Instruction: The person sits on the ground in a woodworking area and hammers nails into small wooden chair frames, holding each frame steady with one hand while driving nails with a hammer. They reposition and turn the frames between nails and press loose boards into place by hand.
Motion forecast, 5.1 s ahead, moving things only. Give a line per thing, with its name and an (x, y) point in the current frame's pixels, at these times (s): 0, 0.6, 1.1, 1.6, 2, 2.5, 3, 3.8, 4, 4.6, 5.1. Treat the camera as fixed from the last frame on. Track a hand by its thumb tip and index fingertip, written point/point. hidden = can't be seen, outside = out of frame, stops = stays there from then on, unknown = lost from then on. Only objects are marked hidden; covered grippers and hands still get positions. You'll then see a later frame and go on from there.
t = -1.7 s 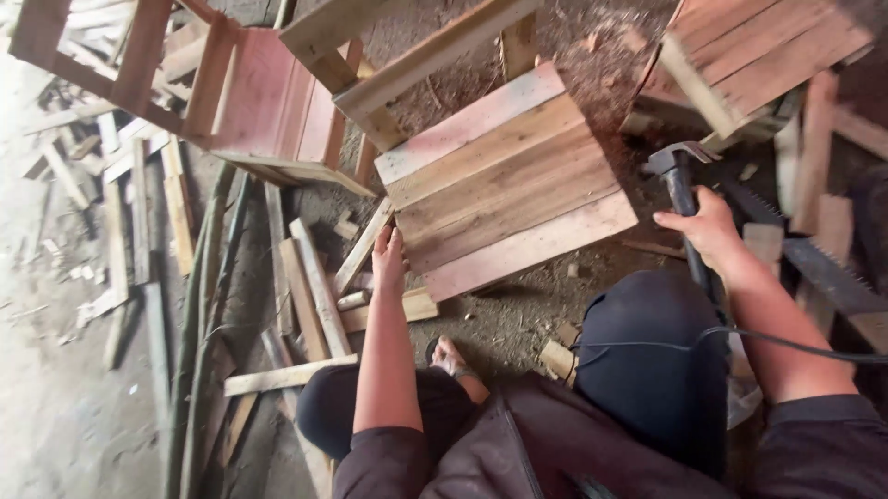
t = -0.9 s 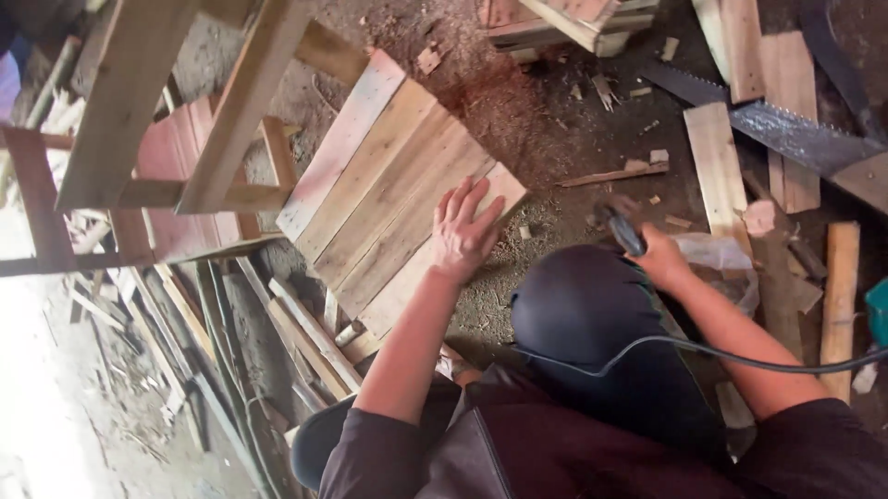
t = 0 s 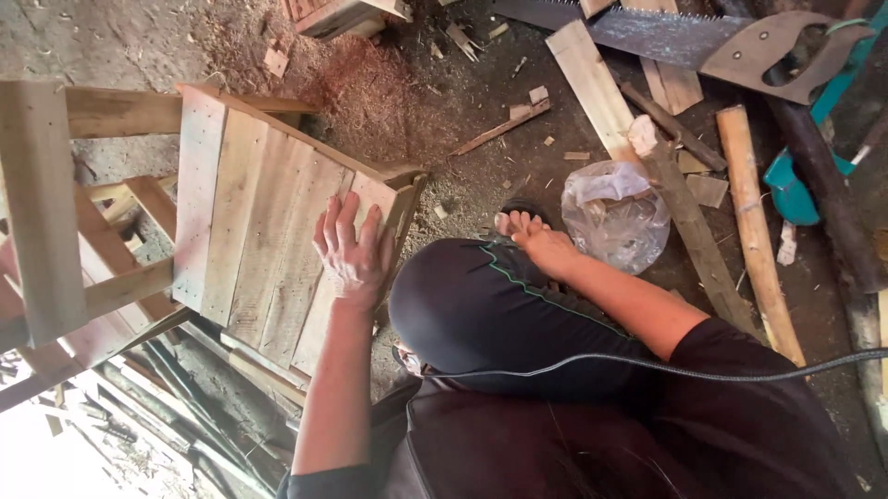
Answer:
claw hammer with black handle: (552, 272) (575, 229) stops
pale wooden seat board: (341, 280) (362, 274) (361, 278) (357, 280) (357, 278) (352, 283) (366, 289) (381, 283) (380, 291) (372, 299) (368, 299)
left hand: (391, 224)/(378, 209) (397, 224)/(383, 205) (389, 231)/(367, 212) (384, 230)/(367, 221) (384, 231)/(374, 225) (384, 230)/(379, 230) (408, 235)/(406, 236) (415, 206)/(414, 206) (417, 221)/(410, 212) (414, 231)/(404, 222) (410, 233)/(401, 222)
right hand: (517, 243)/(520, 222) (613, 200)/(615, 201) (589, 191)/(606, 187) (623, 201)/(623, 174) (612, 203)/(623, 176) (571, 219)/(584, 222) (395, 188)/(378, 176) (400, 183)/(382, 169) (398, 172)/(382, 169) (398, 174)/(389, 169) (421, 190)/(411, 192)

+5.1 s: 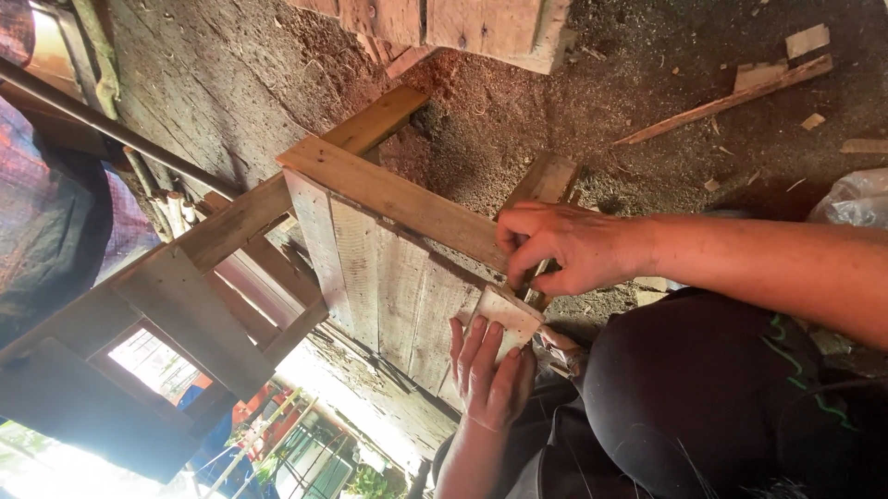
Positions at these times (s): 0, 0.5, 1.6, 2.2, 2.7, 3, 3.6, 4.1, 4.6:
pale wooden seat board: (487, 352) (487, 349) (485, 355) (471, 366) (459, 406) (449, 416) (436, 412) (424, 397) (430, 375)
small metal nail: hidden (526, 274) (523, 283) (494, 301) (482, 304) hidden hidden hidden hidden
left hand: (529, 344)/(516, 349) (527, 338)/(513, 339) (531, 345)/(509, 336) (493, 335)/(488, 311) (484, 354)/(480, 325) (475, 361)/(476, 331) (466, 356)/(471, 328) (463, 338)/(463, 324) (463, 326)/(463, 309)
right hand: (542, 283)/(528, 290) (531, 286)/(517, 289) (535, 289)/(516, 292) (504, 307)/(507, 293) (487, 307)/(504, 299) (498, 288)/(505, 290) (658, 132)/(651, 104) outside (563, 101)/(558, 73)

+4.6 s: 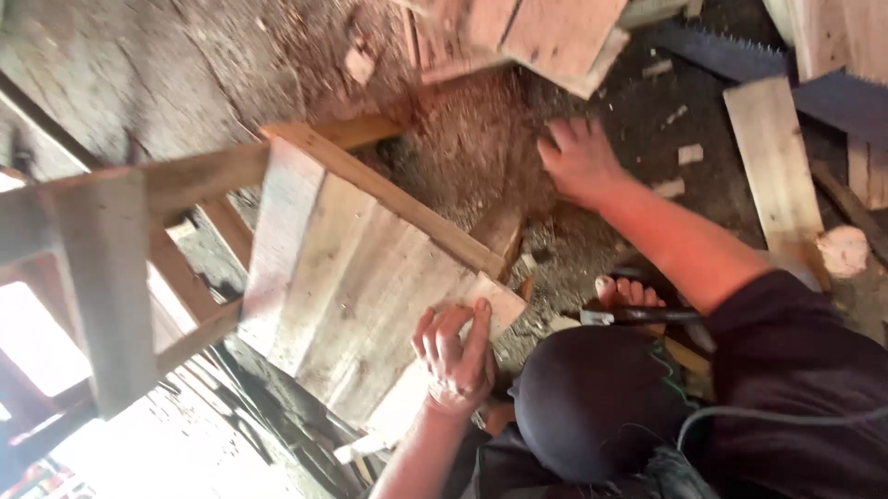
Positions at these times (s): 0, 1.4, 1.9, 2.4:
pale wooden seat board: (441, 363) (423, 351) (427, 347) (448, 395)
left hand: (476, 319)/(484, 299) (480, 314)/(478, 292) (476, 314)/(476, 291) (510, 342)/(493, 312)
right hand: (550, 158)/(548, 135) (502, 96)/(510, 110) (499, 103)/(506, 119) (550, 245)/(541, 247)

